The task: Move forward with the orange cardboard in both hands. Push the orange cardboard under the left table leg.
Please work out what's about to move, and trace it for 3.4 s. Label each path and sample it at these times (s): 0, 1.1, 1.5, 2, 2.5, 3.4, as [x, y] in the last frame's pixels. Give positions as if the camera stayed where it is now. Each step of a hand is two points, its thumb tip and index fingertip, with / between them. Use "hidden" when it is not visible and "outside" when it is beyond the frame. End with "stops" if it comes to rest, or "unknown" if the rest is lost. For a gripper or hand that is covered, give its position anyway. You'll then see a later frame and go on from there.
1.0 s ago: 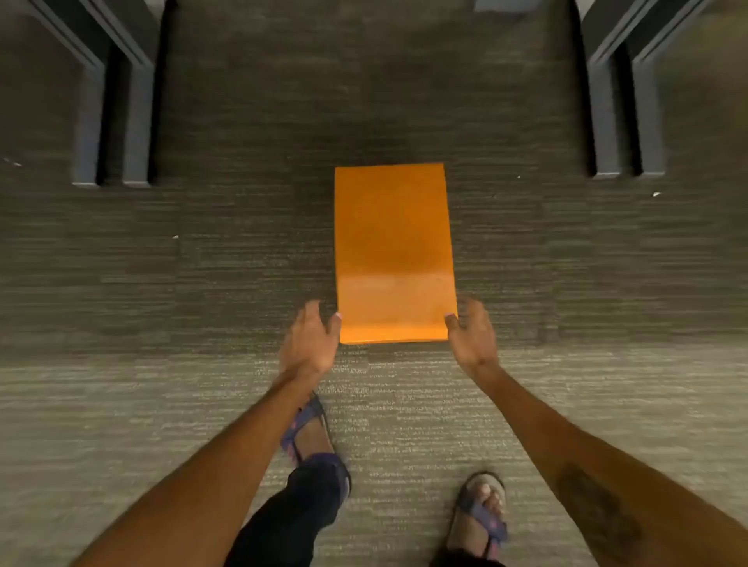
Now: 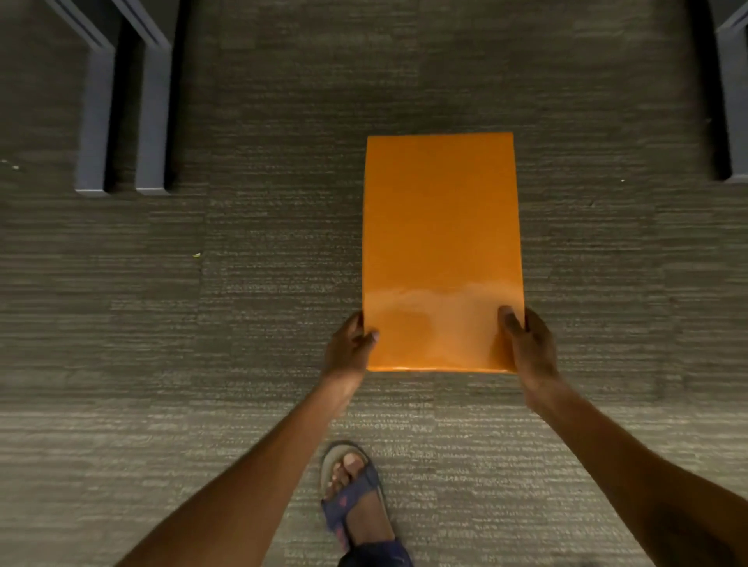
orange cardboard box: [442, 251] [329, 145] [327, 143] [326, 143] [332, 144] [242, 77]
left hand: [377, 331]/[380, 314] [265, 211]/[276, 210] [274, 210]/[248, 183] [286, 225]/[257, 196] [293, 216]/[260, 194] [180, 156]/[185, 159]
right hand: [507, 306]/[504, 305] [390, 191]/[391, 198] [374, 204]/[406, 179] [374, 226]/[397, 194] [393, 216]/[419, 200] [307, 146]/[309, 152]

